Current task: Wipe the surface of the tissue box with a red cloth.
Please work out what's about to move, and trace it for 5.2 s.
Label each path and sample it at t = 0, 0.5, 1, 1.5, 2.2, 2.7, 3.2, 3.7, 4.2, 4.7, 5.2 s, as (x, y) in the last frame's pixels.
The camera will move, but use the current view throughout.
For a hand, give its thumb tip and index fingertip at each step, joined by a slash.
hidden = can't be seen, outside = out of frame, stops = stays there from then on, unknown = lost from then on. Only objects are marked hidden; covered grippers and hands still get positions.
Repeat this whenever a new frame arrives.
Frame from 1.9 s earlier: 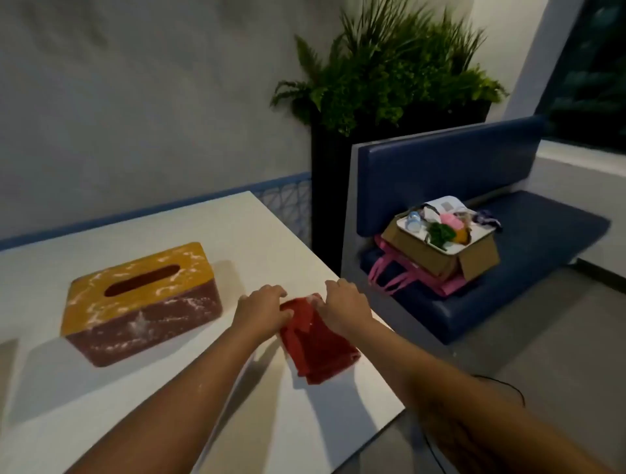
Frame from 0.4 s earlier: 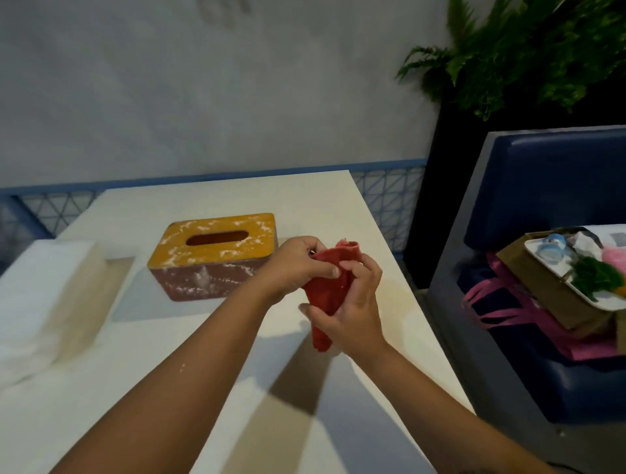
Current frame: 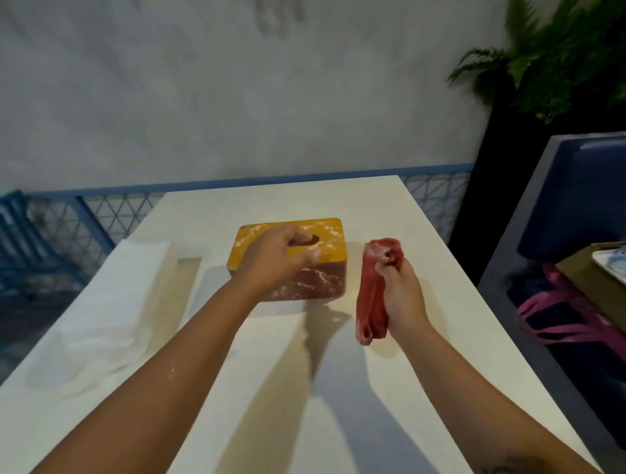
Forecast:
red cloth: (376, 288) (336, 235) (309, 248) (290, 253) (307, 255) (291, 258) (266, 260) (319, 241) (314, 250) (312, 238) (318, 223)
left hand: (319, 249)/(312, 237) (268, 270)/(276, 241) (272, 267)/(274, 247) stops
right hand: (377, 266)/(372, 256) (337, 233)/(341, 223) (316, 249)/(316, 241) (292, 257)/(297, 244) (311, 260)/(313, 247) (297, 258)/(294, 245) (274, 258)/(276, 247) (334, 245)/(331, 236) (323, 257)/(324, 246) (318, 247)/(319, 232) (318, 235)/(327, 217)

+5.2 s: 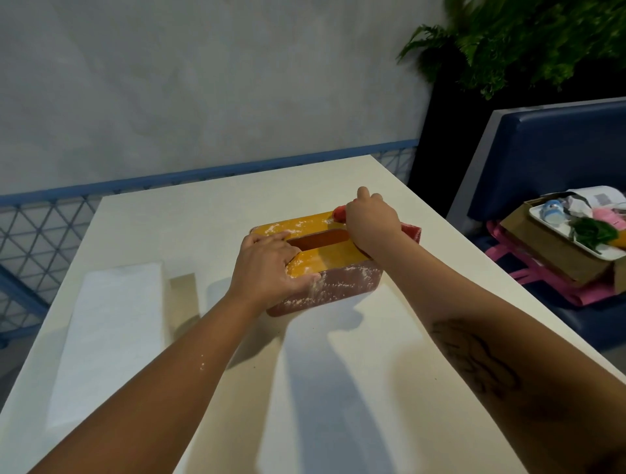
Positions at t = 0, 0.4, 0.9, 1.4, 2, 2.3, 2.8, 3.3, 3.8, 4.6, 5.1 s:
red cloth: (341, 214) (359, 238) (320, 213) (332, 216) (349, 216) (318, 215) (343, 221) (317, 220) (369, 208) (304, 220) (283, 227)
right hand: (346, 227)/(349, 207) (375, 246)/(365, 231) (326, 225)/(330, 206) (341, 225)/(345, 209) (348, 228)/(354, 208) (323, 221)/(328, 208) (346, 225)/(348, 212) (318, 227)/(314, 210) (355, 180)/(356, 183) (308, 227)/(303, 211) (289, 229)/(278, 214)

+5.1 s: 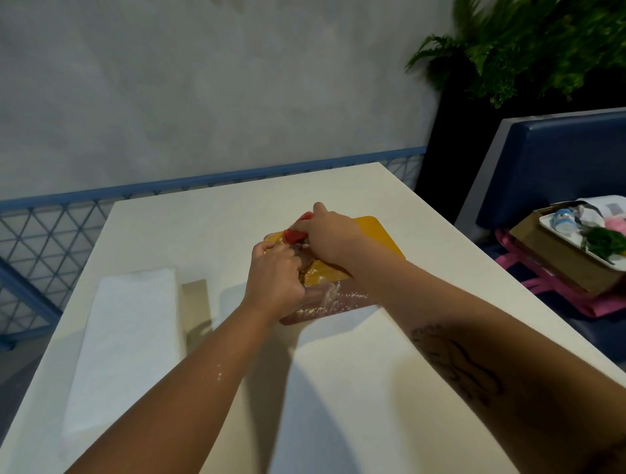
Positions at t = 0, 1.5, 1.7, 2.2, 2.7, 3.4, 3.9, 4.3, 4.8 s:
red cloth: (295, 235) (320, 232) (308, 224) (302, 232) (279, 224) (301, 240) (373, 220) (358, 240) (321, 257)
left hand: (336, 281)/(313, 266) (335, 280)/(312, 263) (336, 279)/(313, 261) (335, 280)/(310, 267) (337, 279)/(310, 264) (337, 277)/(313, 261) (334, 280)/(315, 252) (311, 236)/(291, 211) (313, 251)/(292, 250)
right hand: (302, 237)/(291, 221) (322, 240)/(309, 222) (317, 230)/(318, 214) (309, 228)/(288, 222) (282, 235)/(265, 234) (305, 245)/(289, 233) (373, 222)/(364, 212) (362, 248)/(358, 226) (332, 272)/(327, 250)

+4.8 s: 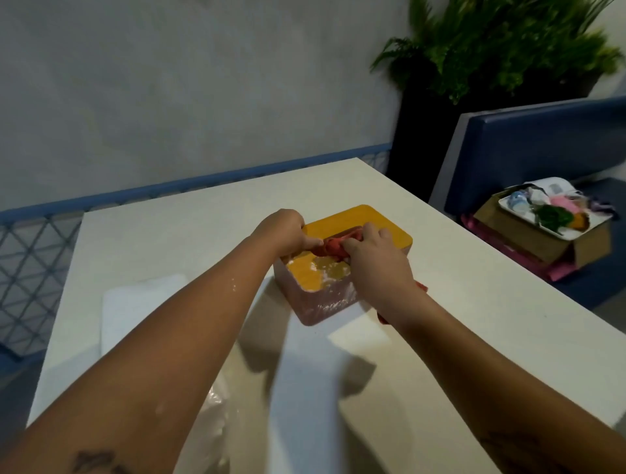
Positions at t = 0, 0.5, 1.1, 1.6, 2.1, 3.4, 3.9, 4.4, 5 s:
red cloth: (338, 245) (359, 241) (376, 246) (335, 270) (312, 287) (304, 268) (322, 264) (346, 269) (317, 279)
right hand: (352, 258)/(343, 239) (374, 255)/(364, 239) (386, 256)/(382, 238) (346, 276)/(329, 255) (313, 293)/(317, 273) (310, 278)/(308, 254) (332, 268)/(325, 245) (354, 268)/(339, 256) (325, 280)/(312, 261)

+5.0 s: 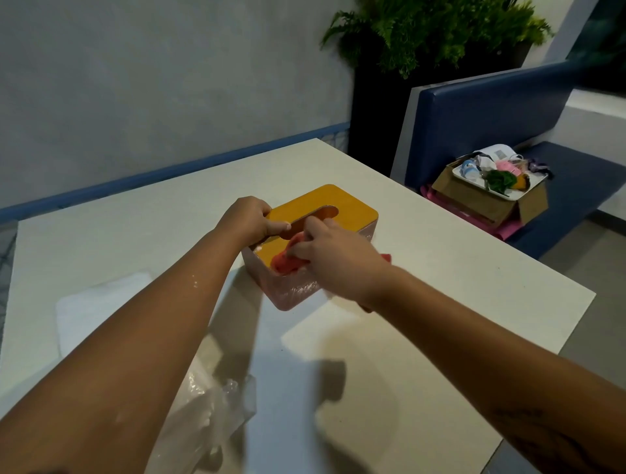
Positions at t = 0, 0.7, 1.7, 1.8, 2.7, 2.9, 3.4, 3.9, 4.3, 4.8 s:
red cloth: (289, 259) (277, 281) (319, 189) (306, 172) (235, 216) (244, 231) (230, 222) (232, 230) (267, 233) (312, 156)
brown tissue box with yellow lid: (309, 243) (313, 237) (327, 232) (324, 234) (321, 238) (322, 239) (320, 239) (320, 239) (326, 237) (311, 251)
left hand: (293, 226)/(273, 231) (291, 225)/(272, 230) (334, 224)/(309, 232) (327, 231)/(309, 241) (327, 238)/(304, 234) (327, 239)/(304, 233) (321, 245)/(303, 234) (317, 248)/(304, 239) (334, 238)/(305, 244) (237, 211)/(225, 209)
right hand: (296, 258)/(282, 242) (283, 280)/(270, 268) (310, 156)/(300, 157) (302, 140)/(293, 139) (235, 223)/(230, 211) (249, 237)/(240, 232) (234, 224)/(227, 214) (237, 235)/(229, 226) (265, 236)/(257, 238) (306, 139)/(300, 145)

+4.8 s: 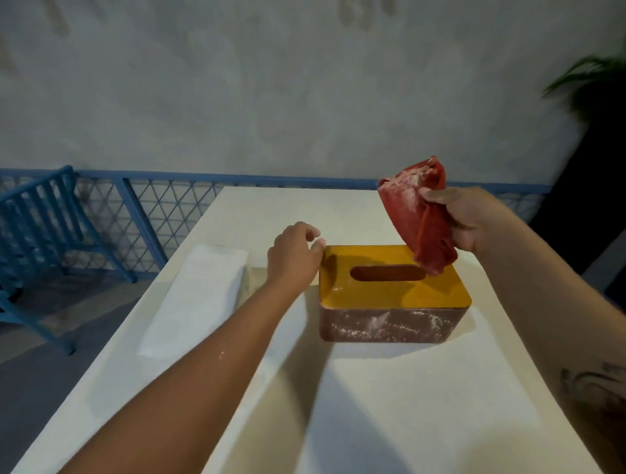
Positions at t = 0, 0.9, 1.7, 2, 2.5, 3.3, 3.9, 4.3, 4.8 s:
red cloth: (419, 213) (388, 273) (422, 241) (398, 247) (343, 267) (375, 279) (334, 305) (403, 302) (365, 306)
brown tissue box with yellow lid: (390, 292) (390, 292) (390, 292) (390, 292) (380, 291) (372, 295) (381, 293) (378, 298) (385, 297)
left hand: (322, 236)/(316, 230) (388, 229)/(388, 234) (386, 240)/(394, 251) (343, 175)/(343, 198) (351, 249)/(356, 242) (362, 251)/(372, 252) (370, 256)/(361, 275) (371, 259)/(365, 270) (370, 261)/(363, 267)
right hand: (415, 195)/(412, 198) (412, 301)/(399, 250) (388, 233)/(465, 216) (450, 199)/(427, 210) (343, 268)/(347, 267) (382, 283)/(378, 289) (332, 304)/(331, 303) (400, 303)/(399, 302) (361, 315)/(360, 312)

